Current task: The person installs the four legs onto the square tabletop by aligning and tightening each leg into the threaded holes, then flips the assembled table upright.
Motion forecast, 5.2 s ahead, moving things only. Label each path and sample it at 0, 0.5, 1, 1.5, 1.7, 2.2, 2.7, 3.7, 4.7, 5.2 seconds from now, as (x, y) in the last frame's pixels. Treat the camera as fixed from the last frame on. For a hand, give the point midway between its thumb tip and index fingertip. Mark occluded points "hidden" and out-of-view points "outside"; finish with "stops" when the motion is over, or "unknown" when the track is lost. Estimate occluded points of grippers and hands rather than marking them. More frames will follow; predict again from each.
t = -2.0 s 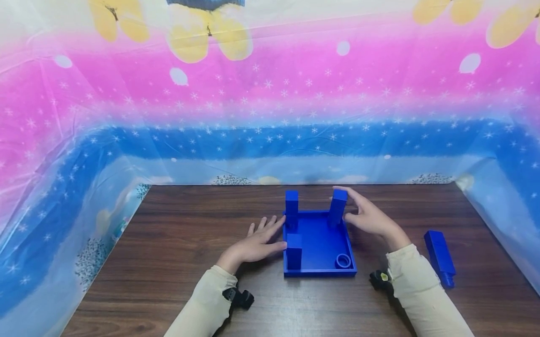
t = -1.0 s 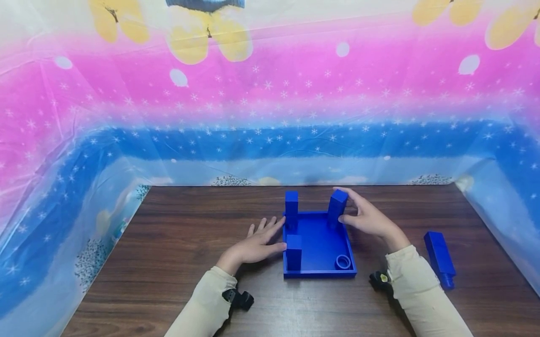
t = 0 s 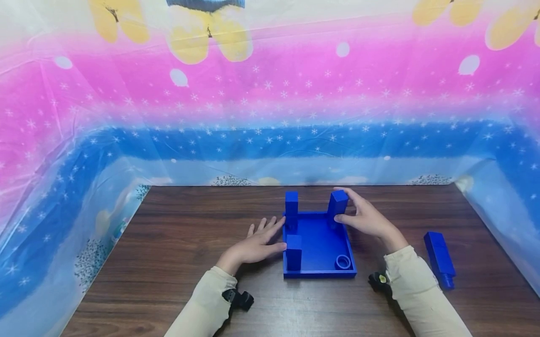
right hand: (326, 202) (325, 202) (325, 206) (324, 209) (324, 209) (324, 210) (335, 204) (389, 207) (419, 234) (420, 245)

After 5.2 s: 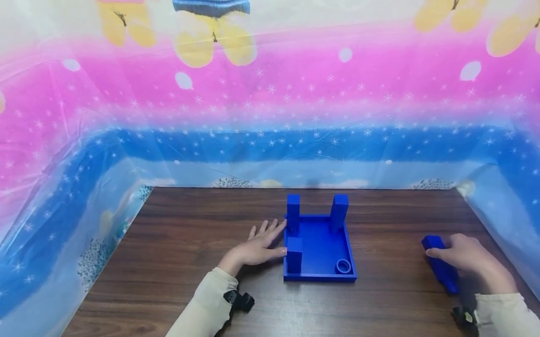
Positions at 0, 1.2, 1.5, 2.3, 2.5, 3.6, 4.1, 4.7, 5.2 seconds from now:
blue square table leg: (441, 263) (412, 243) (400, 236) (353, 242) (350, 245) stops
right hand: (421, 249) (393, 228) (382, 222) (338, 226) (334, 232) (332, 237) (338, 234) stops

